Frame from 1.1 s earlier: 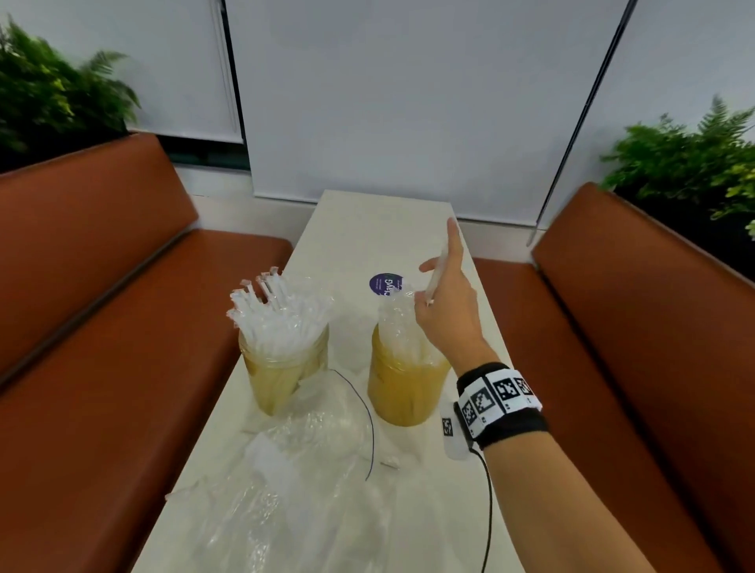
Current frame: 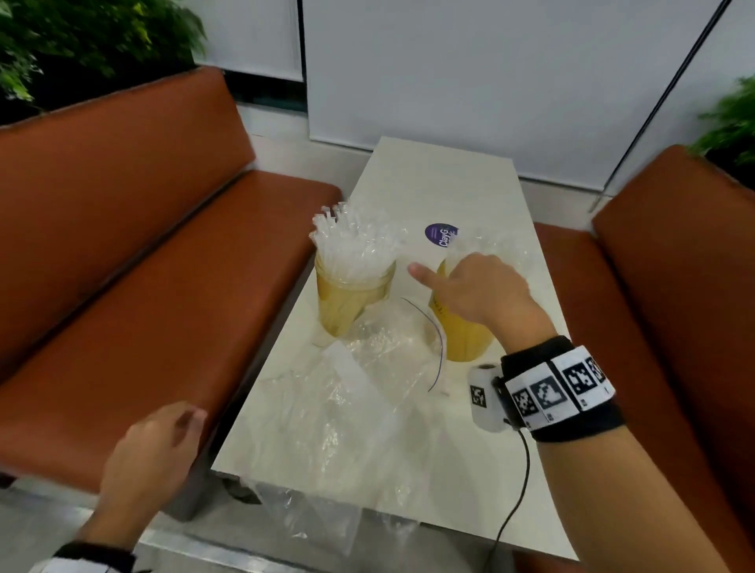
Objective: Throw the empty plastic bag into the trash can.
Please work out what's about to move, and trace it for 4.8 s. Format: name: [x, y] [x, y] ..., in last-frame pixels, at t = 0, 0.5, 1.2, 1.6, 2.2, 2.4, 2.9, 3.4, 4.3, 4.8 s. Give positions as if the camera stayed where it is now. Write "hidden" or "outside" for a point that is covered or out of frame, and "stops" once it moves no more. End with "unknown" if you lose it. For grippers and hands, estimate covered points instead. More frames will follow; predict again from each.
clear plastic zip bag: [348, 413] [356, 419] [380, 391] [356, 434] [328, 448] [330, 421] [389, 316] [417, 367] [404, 340] [392, 343]

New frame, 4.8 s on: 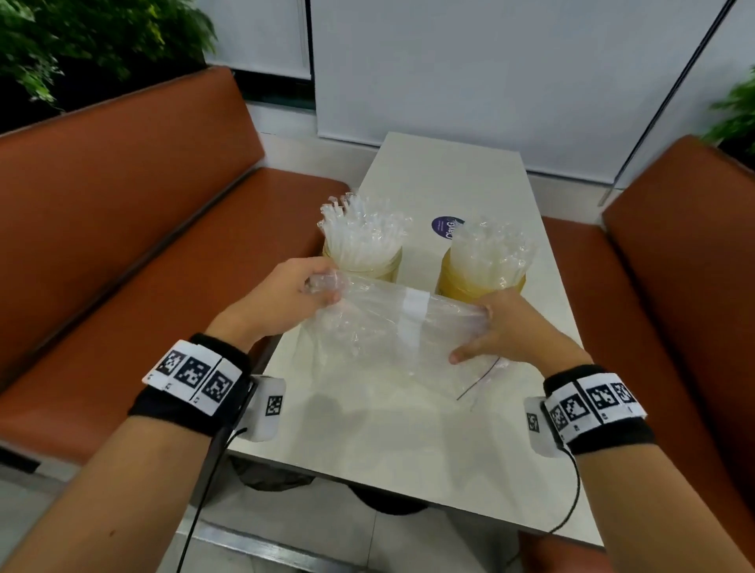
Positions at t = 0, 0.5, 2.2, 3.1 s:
pale yellow cup of white straws: [362, 265] [362, 265] [362, 265] [415, 260]

